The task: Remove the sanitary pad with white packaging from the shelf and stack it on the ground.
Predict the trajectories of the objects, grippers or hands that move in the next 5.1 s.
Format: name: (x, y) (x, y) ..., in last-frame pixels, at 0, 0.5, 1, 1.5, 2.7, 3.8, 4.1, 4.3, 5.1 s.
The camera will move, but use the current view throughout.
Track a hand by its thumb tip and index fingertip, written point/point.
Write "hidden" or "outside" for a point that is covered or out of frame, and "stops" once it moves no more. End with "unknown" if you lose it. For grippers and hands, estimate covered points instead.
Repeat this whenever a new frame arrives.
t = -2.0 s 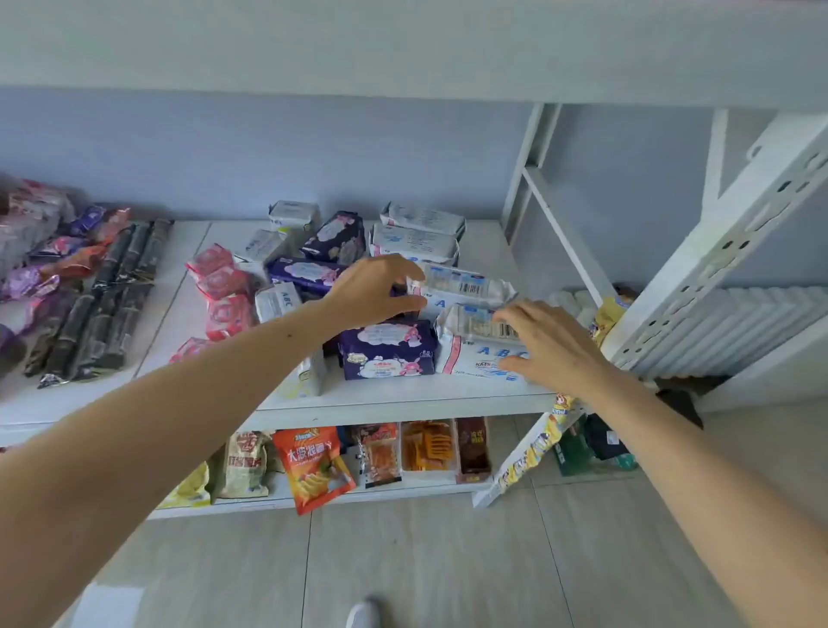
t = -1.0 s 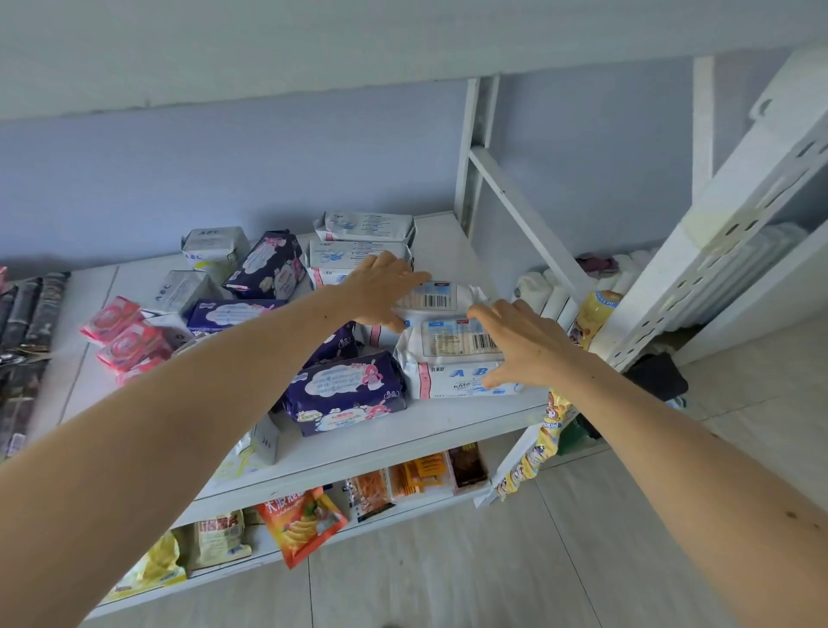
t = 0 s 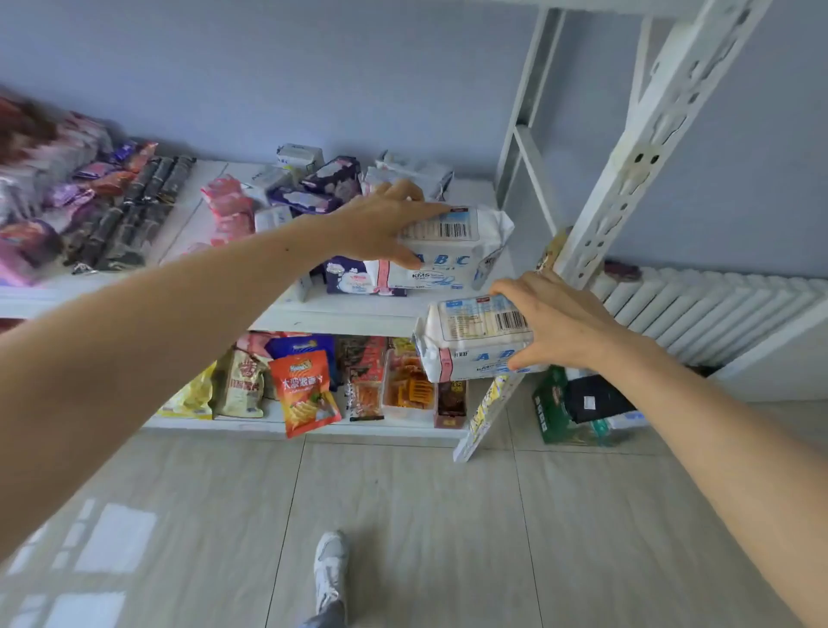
white ABC sanitary pad pack with barcode: (476, 337) (426, 452) (412, 501) (418, 511) (417, 504) (424, 503) stops
white ABC sanitary pad pack with barcode: (440, 246) (398, 397) (395, 465) (409, 482) (425, 474) stops
left hand: (421, 262)/(448, 202) (384, 414)/(398, 366) (387, 478)/(396, 446) (400, 494)/(408, 469) (415, 505)/(412, 466) (415, 426)/(413, 413) (398, 357)/(407, 348) (381, 307)/(387, 293) (382, 192)/(387, 174)
right hand: (507, 365)/(491, 286) (449, 480)/(445, 414) (423, 522)/(424, 477) (427, 529)/(430, 495) (423, 523)/(433, 479) (460, 429)/(458, 417) (457, 361)/(453, 352) (449, 316)/(446, 304) (425, 230)/(433, 204)

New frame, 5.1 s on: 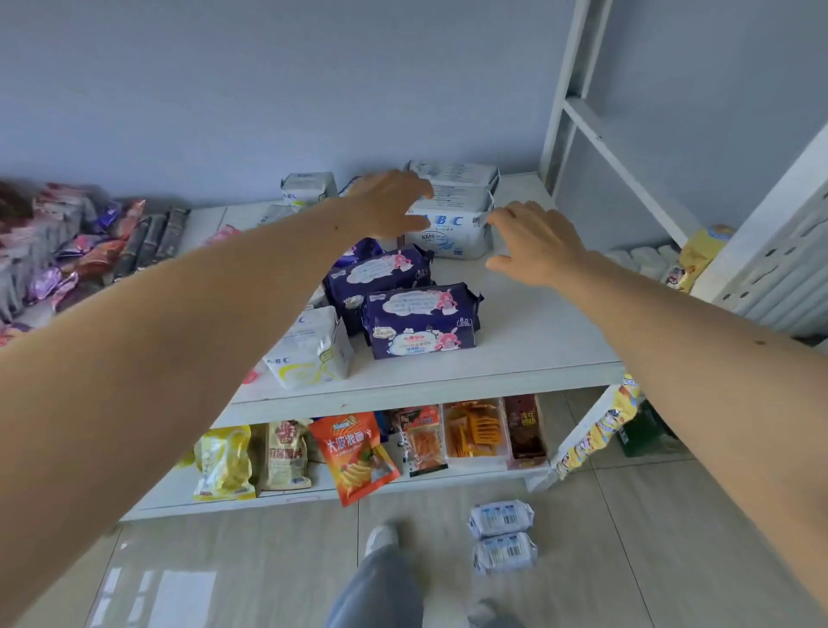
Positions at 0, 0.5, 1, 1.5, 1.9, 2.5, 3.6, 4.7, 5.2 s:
white ABC sanitary pad pack with blue text: (450, 223) (450, 223) (468, 223) (485, 238) (491, 226) (497, 220) outside outside outside
white ABC sanitary pad pack with blue text: (453, 176) (453, 176) (450, 182) (449, 190) (447, 168) (439, 120) (549, 545) (523, 601) (521, 607)
left hand: (427, 218)/(428, 191) (449, 172)/(447, 161) (453, 181)/(456, 164) (446, 194)/(455, 168) (446, 166)/(449, 142) (424, 107)/(429, 60) (538, 556)/(537, 499) (514, 615)/(517, 587) outside/(501, 606)
right hand: (492, 258)/(496, 222) (456, 235)/(455, 194) (483, 243)/(495, 191) (511, 258)/(509, 200) (516, 246)/(516, 186) (538, 250)/(530, 153) outside/(611, 558) outside/(551, 618) outside/(547, 603)

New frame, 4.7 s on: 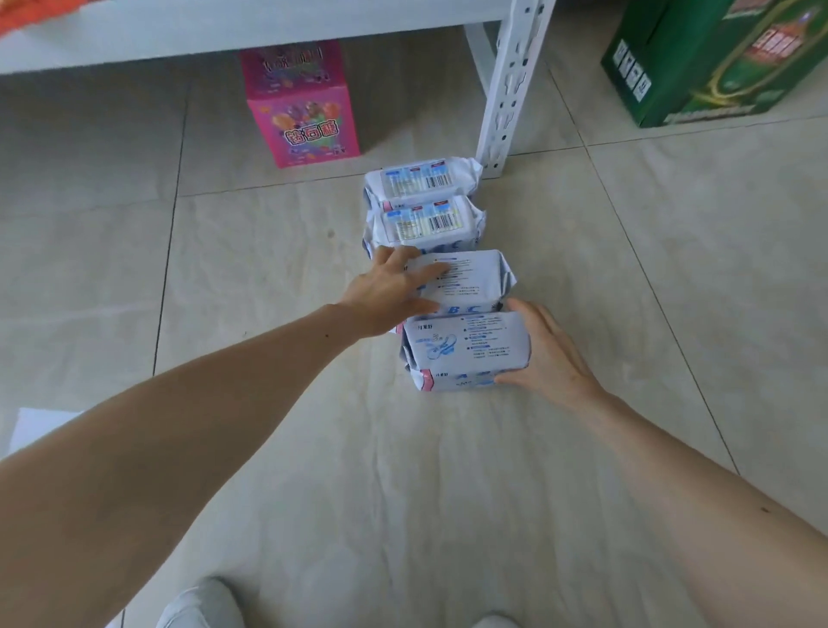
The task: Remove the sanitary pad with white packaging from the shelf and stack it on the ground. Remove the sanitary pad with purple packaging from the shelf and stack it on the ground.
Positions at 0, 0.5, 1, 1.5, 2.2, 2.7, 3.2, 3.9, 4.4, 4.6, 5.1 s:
white ABC sanitary pad pack with blue text: (466, 350) (461, 346) (453, 332) (450, 321) stops
white ABC sanitary pad pack with blue text: (453, 282) (447, 283) (447, 270) stops
left hand: (435, 301)/(442, 261) (430, 315)/(409, 286) (411, 292)/(388, 277) (323, 94)/(296, 95) unknown
right hand: (493, 378)/(505, 300) (467, 378)/(499, 269) (466, 370)/(505, 260) (534, 169)/(530, 80) unknown

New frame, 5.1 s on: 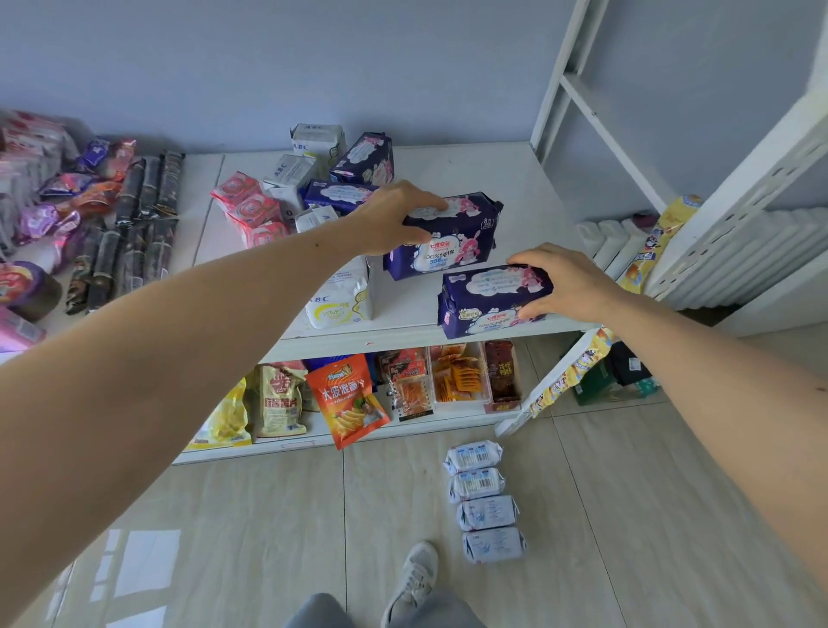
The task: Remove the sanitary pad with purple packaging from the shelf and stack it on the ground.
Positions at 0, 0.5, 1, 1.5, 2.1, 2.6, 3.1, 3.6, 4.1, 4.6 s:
dark purple sanitary pad pack: (495, 299) (486, 422) (456, 506) (426, 522) (416, 503) (416, 503) (413, 501) (420, 485) stops
dark purple sanitary pad pack: (444, 234) (429, 359) (411, 458) (397, 489) (396, 479) (399, 481) (404, 474) (416, 460) stops
left hand: (426, 237)/(441, 206) (401, 376)/(420, 340) (392, 479)/(404, 449) (385, 505)/(393, 486) (386, 493)/(392, 481) (388, 494)/(394, 478) (392, 488)/(387, 471) (403, 473)/(399, 457) (397, 485)/(397, 467) (391, 481)/(398, 470)
right hand: (520, 318)/(510, 265) (504, 464)/(506, 389) (475, 540)/(472, 478) (437, 541)/(438, 503) (422, 517)/(424, 493) (422, 525)/(424, 491) (421, 517)/(415, 497) (427, 501)/(422, 482) (432, 511)/(425, 491) (460, 498)/(450, 488)

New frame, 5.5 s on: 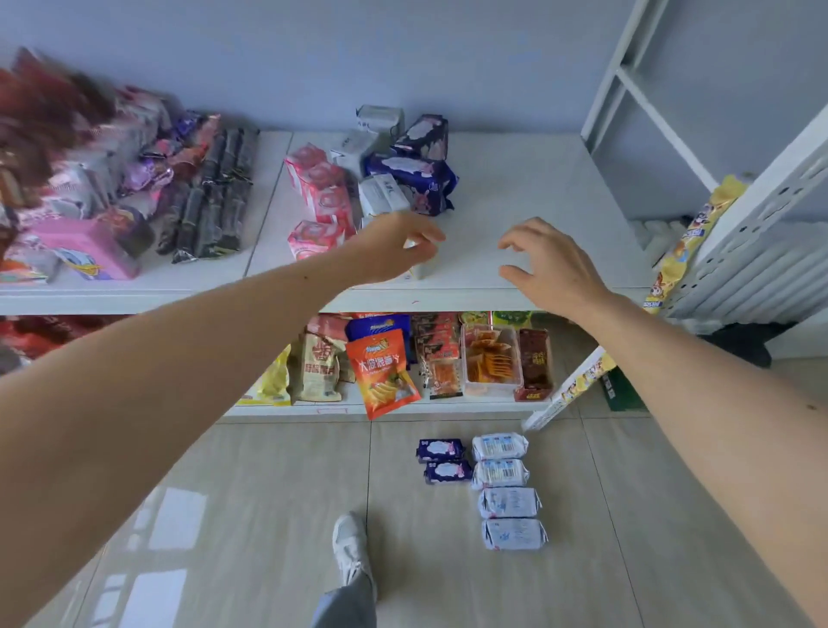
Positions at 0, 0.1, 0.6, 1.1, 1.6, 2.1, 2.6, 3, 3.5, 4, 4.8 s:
blue-purple sanitary pad pack: (411, 179) (411, 179) (407, 171) (419, 173) (456, 177) (474, 172) (510, 195) (549, 317) (517, 500) (451, 545) (436, 552)
dark purple sanitary pad pack: (423, 137) (423, 137) (423, 137) (426, 135) (425, 143) (436, 131) (479, 142) (515, 247) (485, 437) (436, 507) (431, 524)
left hand: (431, 247)/(440, 241) (412, 211)/(420, 208) (399, 132)/(403, 129) (422, 133)/(420, 139) (437, 149)/(429, 126) (431, 140)/(437, 110) (467, 158)/(489, 120) (497, 258)/(533, 219) (470, 438)/(495, 405) (425, 512)/(444, 491) (426, 521)/(441, 510)
right hand: (502, 266)/(498, 245) (481, 242)/(480, 218) (430, 201)/(436, 161) (434, 192)/(431, 161) (473, 207)/(471, 164) (495, 191)/(491, 155) (547, 214)/(539, 165) (588, 328)/(584, 270) (542, 491)/(534, 445) (470, 548)/(468, 518) (454, 548)/(454, 522)

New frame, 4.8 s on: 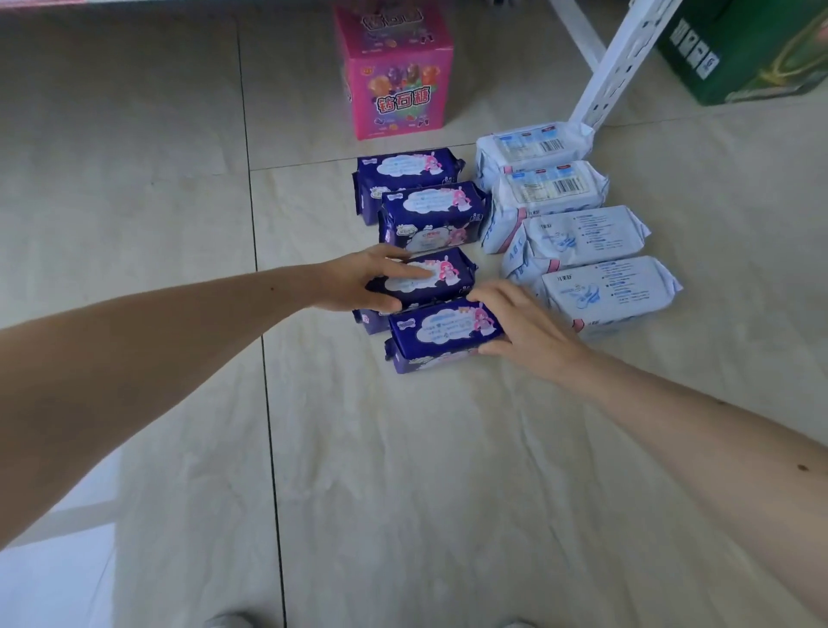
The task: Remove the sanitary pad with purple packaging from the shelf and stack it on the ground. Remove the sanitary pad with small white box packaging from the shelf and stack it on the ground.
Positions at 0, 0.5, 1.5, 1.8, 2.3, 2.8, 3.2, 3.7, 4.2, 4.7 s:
dark purple sanitary pad pack: (433, 216) (433, 216) (433, 216) (434, 211) (439, 210) (435, 200) stops
dark purple sanitary pad pack: (408, 176) (408, 176) (408, 176) (408, 176) (420, 170) (424, 161) stops
blue-purple sanitary pad pack: (444, 333) (433, 338) (459, 311) (459, 308) (456, 306) (468, 294) (489, 233) stops
dark purple sanitary pad pack: (417, 282) (410, 282) (452, 255) (446, 255) (445, 256) (448, 247) (467, 199) stops
left hand: (402, 302)/(434, 272) (391, 323)/(353, 250) (431, 267)/(415, 255) (385, 190)/(353, 189) (404, 176)/(390, 166) (382, 168)/(357, 154) outside unknown
right hand: (478, 346)/(470, 293) (441, 373)/(420, 272) (458, 335)/(461, 247) (449, 345)/(454, 239) (442, 337)/(452, 234) (464, 336)/(471, 224) outside unknown

